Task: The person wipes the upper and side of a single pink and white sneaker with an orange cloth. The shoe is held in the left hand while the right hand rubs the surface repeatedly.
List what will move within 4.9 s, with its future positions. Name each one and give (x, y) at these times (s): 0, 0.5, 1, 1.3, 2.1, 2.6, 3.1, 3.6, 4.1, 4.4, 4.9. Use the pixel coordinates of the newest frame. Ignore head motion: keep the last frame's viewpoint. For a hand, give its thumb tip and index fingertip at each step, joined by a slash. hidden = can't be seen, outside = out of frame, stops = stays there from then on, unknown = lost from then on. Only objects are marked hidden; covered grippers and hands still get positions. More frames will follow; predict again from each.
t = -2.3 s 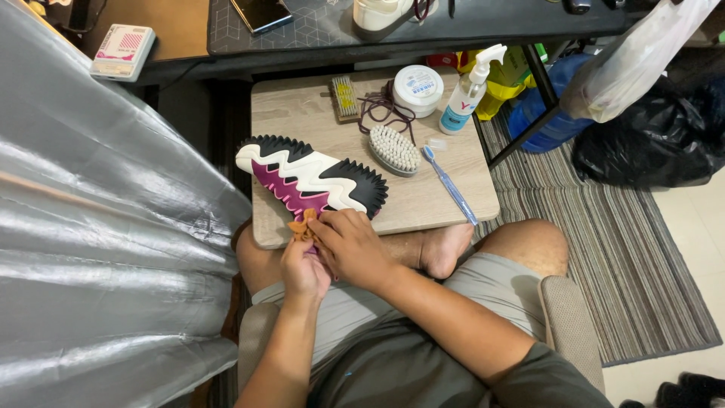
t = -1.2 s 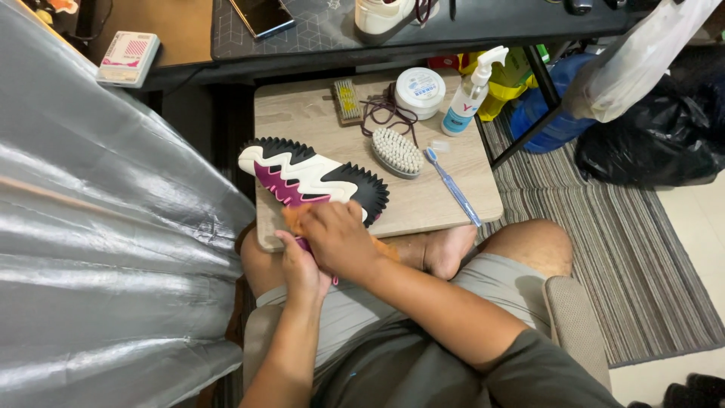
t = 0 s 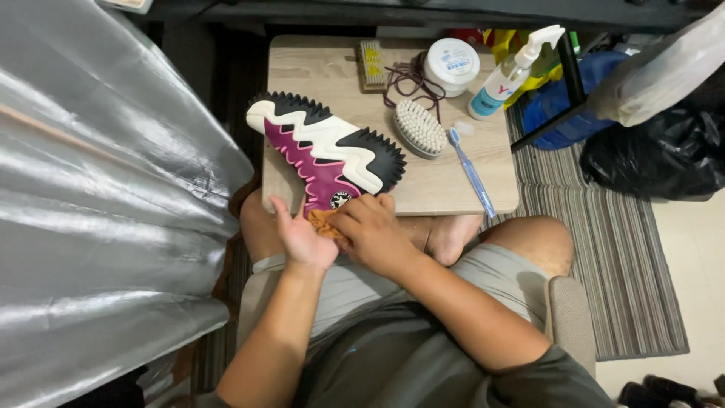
orange cloth: (324, 223) (310, 186) (311, 217) (309, 201) (315, 187) (324, 199) (332, 206) (349, 208) (316, 181) (332, 173) (336, 176)
left hand: (266, 199)/(314, 175) (278, 197)/(321, 176) (290, 206)/(320, 198) (280, 201)/(320, 181) (283, 194)/(322, 180) (281, 204)/(324, 185) (312, 195)/(333, 186) (325, 193)/(330, 179) (335, 193)/(333, 184) (332, 188)/(325, 171) (333, 191)/(324, 170)
right hand: (335, 234)/(332, 222) (318, 204)/(317, 192) (315, 228)/(316, 218) (309, 215)/(317, 204) (323, 208)/(315, 189) (328, 215)/(325, 205) (339, 219)/(333, 209) (368, 211)/(359, 208) (326, 196)/(324, 194) (344, 186)/(335, 185) (350, 186)/(337, 181)

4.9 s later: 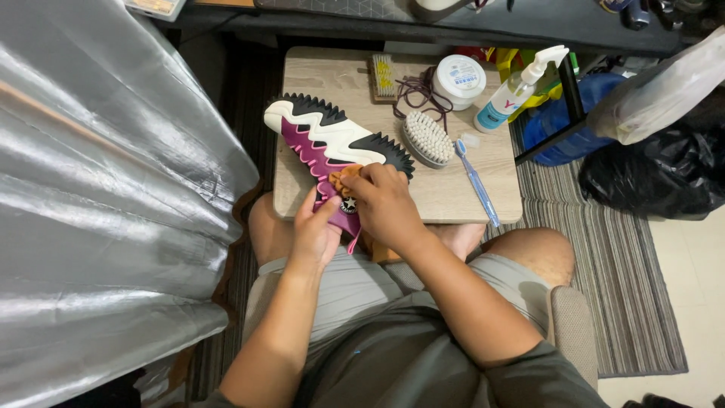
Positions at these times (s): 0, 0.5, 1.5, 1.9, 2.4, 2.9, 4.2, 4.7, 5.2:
orange cloth: (344, 180) (341, 183) (314, 181) (323, 174) (336, 184) (335, 189) (375, 240) (378, 244) (382, 247)
left hand: (340, 195)/(332, 174) (311, 179)/(325, 174) (332, 195)/(326, 184) (336, 190)/(330, 180) (307, 172)/(332, 173) (306, 167)/(331, 171) (317, 181)/(318, 176) (298, 163)/(316, 165) (293, 147)/(306, 148)
right hand: (357, 190)/(345, 184) (355, 196)/(345, 189) (326, 187)/(323, 189) (336, 183)/(330, 185) (347, 194)/(342, 193) (347, 197)/(342, 196) (316, 177)/(322, 178) (342, 189)/(346, 189) (341, 196)/(347, 191)

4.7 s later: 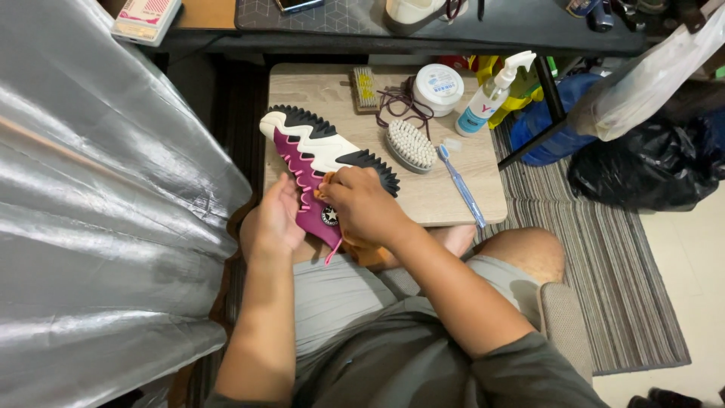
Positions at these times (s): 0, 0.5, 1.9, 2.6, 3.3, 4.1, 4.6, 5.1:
pink and white sneaker: (323, 161) (322, 162) (328, 177) (329, 155) (328, 171) stops
orange cloth: (362, 249) (366, 252) (346, 237) (311, 165) (310, 196) (338, 188) (353, 200) (359, 199)
left hand: (283, 176)/(300, 176) (278, 160)/(291, 160) (287, 169)/(294, 171) (288, 164)/(299, 168) (292, 167)/(315, 174) (314, 185)/(333, 186) (327, 189)/(333, 189) (333, 192)/(334, 185)
right hand: (324, 198)/(328, 197) (323, 204)/(330, 200) (283, 168)/(291, 169) (317, 183)/(313, 175) (319, 230)/(306, 203) (347, 220)/(329, 198) (375, 227)/(357, 204) (371, 230)/(357, 206)

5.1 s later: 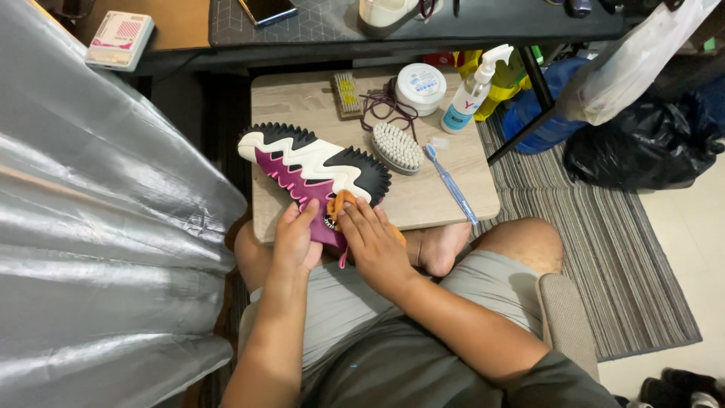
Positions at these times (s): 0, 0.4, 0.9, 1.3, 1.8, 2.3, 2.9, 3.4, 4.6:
orange cloth: (341, 204) (348, 210) (337, 204) (341, 207) (359, 215) (355, 213) (358, 215) (343, 247) (342, 221)
right hand: (355, 234)/(339, 211) (352, 233)/(346, 215) (349, 226)/(338, 213) (351, 230)/(344, 221) (366, 235)/(361, 237) (363, 231)/(358, 231) (370, 231)/(365, 234) (356, 266)/(352, 266) (356, 243)/(341, 230)

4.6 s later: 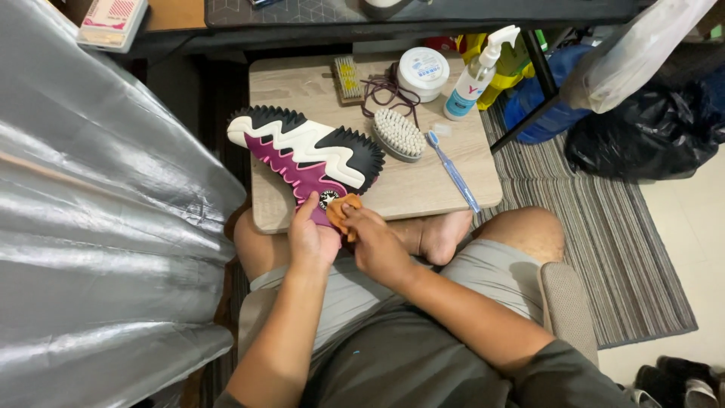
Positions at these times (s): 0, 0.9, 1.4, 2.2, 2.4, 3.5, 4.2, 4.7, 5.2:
orange cloth: (343, 212) (335, 172) (325, 215) (415, 181) (367, 200) (372, 216) (380, 223) stops
left hand: (315, 189)/(314, 186) (288, 178)/(311, 166) (273, 181)/(306, 187) (284, 176)/(299, 166) (298, 185)/(312, 177) (297, 186)/(316, 186) (293, 187)/(312, 181) (296, 188)/(313, 183) (292, 184)/(307, 181)
right hand: (357, 234)/(342, 221) (347, 195)/(332, 183) (342, 236)/(317, 223) (457, 144)/(477, 134) (335, 203)/(324, 189) (335, 236)/(314, 221) (351, 241)/(334, 219) (346, 252)/(326, 229) (354, 256)/(337, 229)

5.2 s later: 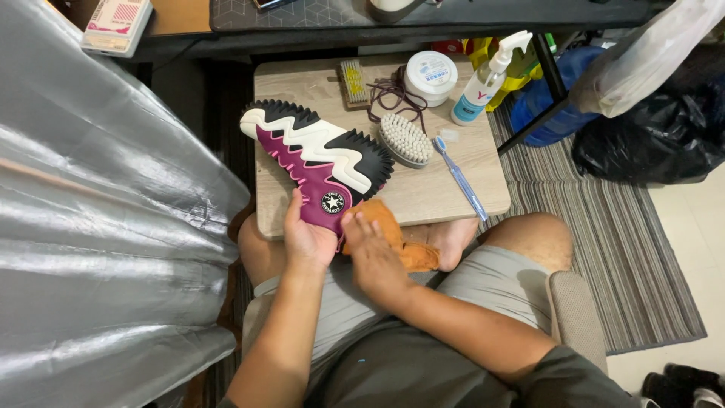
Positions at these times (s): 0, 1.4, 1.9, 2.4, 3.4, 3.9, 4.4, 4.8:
pink and white sneaker: (315, 158) (320, 158) (319, 158) (320, 157) (314, 140) (316, 140) (318, 154) (321, 154)
orange cloth: (385, 227) (380, 218) (364, 219) (386, 217) (353, 217) (391, 222) (390, 238) (392, 235)
left hand: (296, 182)/(312, 179) (302, 185)/(316, 180) (316, 186)/(318, 182) (342, 217)/(326, 200) (302, 198)/(304, 187) (321, 197)/(304, 180) (330, 205)/(313, 185) (333, 204)/(312, 188)
right hand: (358, 255)/(341, 228) (366, 252)/(350, 222) (367, 235)/(353, 213) (383, 217)/(395, 197) (348, 238)/(334, 232) (402, 199)/(405, 183) (389, 206)/(390, 193) (389, 208)/(398, 186)

